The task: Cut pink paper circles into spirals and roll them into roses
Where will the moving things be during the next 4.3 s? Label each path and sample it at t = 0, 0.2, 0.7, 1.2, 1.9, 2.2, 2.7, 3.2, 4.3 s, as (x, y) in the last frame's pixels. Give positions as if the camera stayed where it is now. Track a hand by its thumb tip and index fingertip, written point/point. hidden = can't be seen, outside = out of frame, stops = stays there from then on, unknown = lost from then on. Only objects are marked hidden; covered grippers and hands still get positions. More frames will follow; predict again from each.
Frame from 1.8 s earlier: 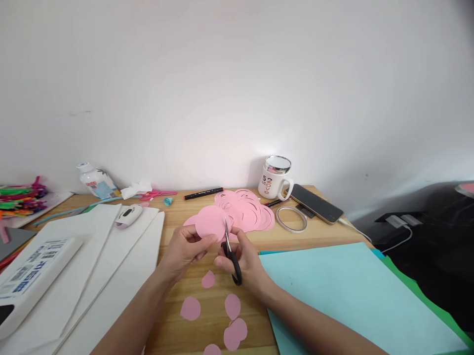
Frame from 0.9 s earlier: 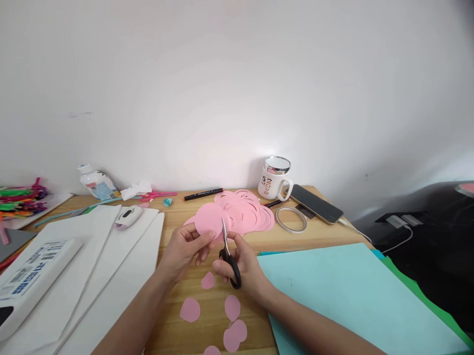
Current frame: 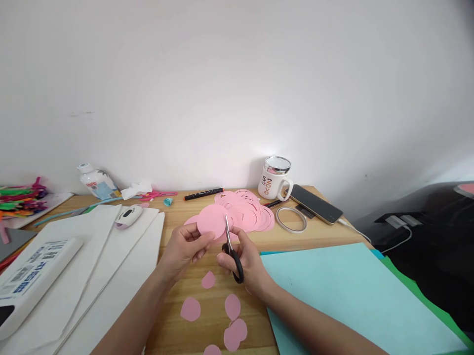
right hand: (215, 254)/(223, 233) (215, 256)/(222, 234) (212, 264)/(222, 233) (215, 260)/(224, 233) (212, 264)/(220, 238) (208, 272)/(217, 240) (209, 269)/(220, 236) (212, 264)/(220, 235) (212, 264)/(222, 241)

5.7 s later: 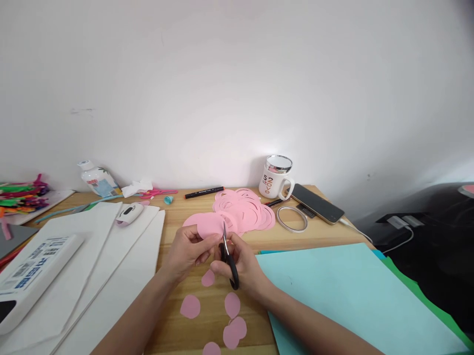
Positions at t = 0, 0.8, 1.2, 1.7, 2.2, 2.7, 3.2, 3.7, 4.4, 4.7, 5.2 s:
left hand: (220, 235)/(211, 246) (218, 236)/(214, 244) (216, 232)/(211, 239) (219, 237)/(213, 246) (215, 233)/(205, 245) (212, 226)/(206, 234) (220, 237)/(211, 246) (217, 235)/(212, 244) (213, 230)/(202, 243) (206, 224)/(200, 234) (214, 230)/(211, 251)
right hand: (208, 270)/(218, 249) (210, 267)/(218, 253) (210, 266)/(219, 257) (209, 270)/(220, 250) (212, 265)/(220, 253) (210, 265)/(219, 257) (209, 271)/(219, 253) (210, 268)/(218, 252) (212, 265)/(219, 256) (211, 266)/(220, 257) (207, 272)/(217, 260)

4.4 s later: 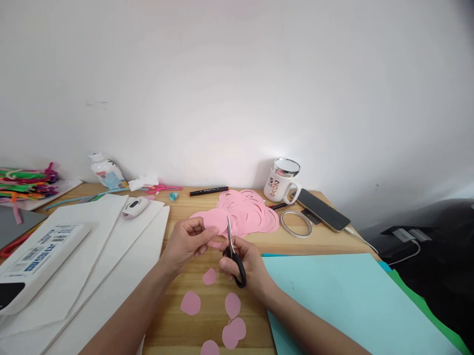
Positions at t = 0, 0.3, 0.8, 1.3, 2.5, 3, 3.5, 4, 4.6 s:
left hand: (219, 228)/(207, 240) (213, 222)/(206, 231) (220, 228)/(216, 249) (224, 231)/(217, 254) (222, 231)/(216, 251) (220, 228)/(212, 251) (218, 225)/(213, 247) (223, 232)/(215, 252) (217, 226)/(211, 246)

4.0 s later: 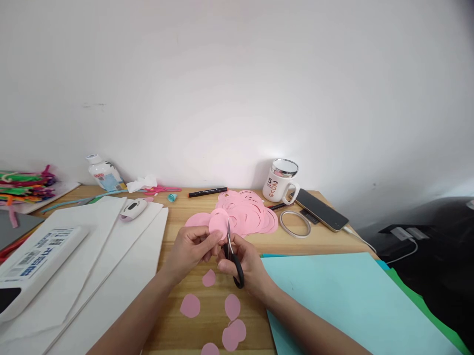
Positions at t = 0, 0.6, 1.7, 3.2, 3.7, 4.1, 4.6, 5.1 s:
black-handled scissors: (232, 256) (232, 255) (232, 254) (231, 257) (228, 260) (230, 258) (233, 241) (194, 219)
pink paper circle cut into a spiral: (218, 225) (218, 222) (219, 222) (219, 227) (217, 226) (221, 227) (210, 232) (191, 228)
small pink paper disc: hidden hidden hidden hidden hidden hidden (190, 207) (162, 201)
left hand: (222, 233)/(214, 253) (216, 228)/(210, 248) (217, 228)/(208, 250) (222, 232)/(213, 253) (216, 227)/(211, 246) (221, 231)/(213, 251) (196, 212)/(194, 229) (165, 204)/(172, 217)
right hand: (217, 269)/(222, 249) (216, 265)/(223, 254) (216, 266)/(223, 252) (216, 272)/(222, 254) (211, 275)/(220, 260) (212, 272)/(220, 254) (211, 249)/(222, 234) (194, 228)/(194, 218)

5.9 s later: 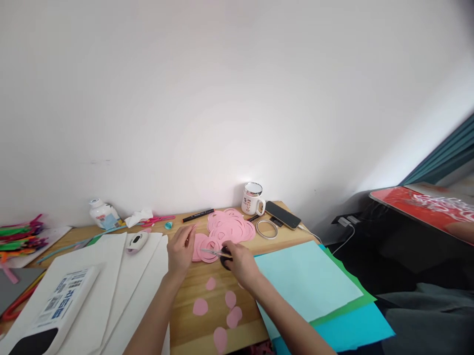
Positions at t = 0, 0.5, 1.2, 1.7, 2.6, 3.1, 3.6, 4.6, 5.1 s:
black-handled scissors: (221, 255) (246, 249) (249, 244) stops
pink paper circle cut into a spiral: (210, 249) (210, 249) (210, 249) (210, 249) (210, 249) (210, 246) (219, 233) stops
metal ring: (267, 229) (267, 229) (264, 228) (262, 243) (252, 246) (226, 289) stops
overlapping pink paper scraps: (234, 317) (234, 317) (234, 317) (241, 332) outside outside outside hidden hidden
rounded pink paper scrap: (244, 283) (244, 283) (244, 283) (248, 294) (262, 325) stops
left hand: (195, 231)/(198, 227) (211, 252)/(210, 255) (225, 300)/(233, 295) (251, 342)/(259, 309) (199, 266)/(203, 254) (201, 258)/(201, 255) (208, 254)/(201, 251) (204, 251)/(203, 244) (203, 251)/(203, 244)
right hand: (230, 262)/(222, 249) (257, 247)/(246, 242) (262, 232)/(261, 229) (265, 258)/(258, 255) (258, 264)/(252, 264) (218, 271)/(215, 263) (217, 230)/(217, 222) outside unknown

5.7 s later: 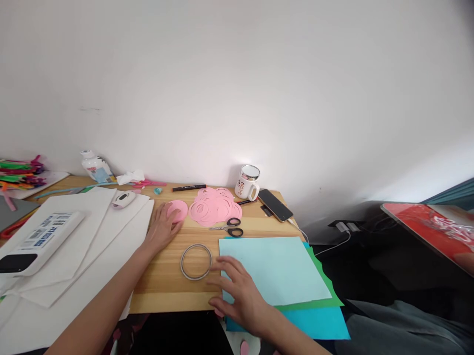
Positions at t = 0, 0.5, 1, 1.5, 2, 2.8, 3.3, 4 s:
pink paper circle cut into a spiral: (200, 211) (200, 211) (200, 211) (200, 211) (196, 211) (193, 216) (192, 213) (189, 209)
left hand: (181, 222)/(182, 214) (181, 222)/(182, 213) (178, 222)/(180, 213) (190, 222)/(198, 224) (190, 218)/(197, 218) (186, 203)/(183, 220) (193, 214)/(198, 222) (193, 214)/(199, 216)
right hand: (212, 302)/(207, 290) (230, 261)/(227, 252) (233, 244)/(228, 242) (225, 243)/(222, 246) (219, 247)/(216, 251) (208, 219)/(202, 211) (204, 215)/(205, 207) (219, 207)/(219, 206)

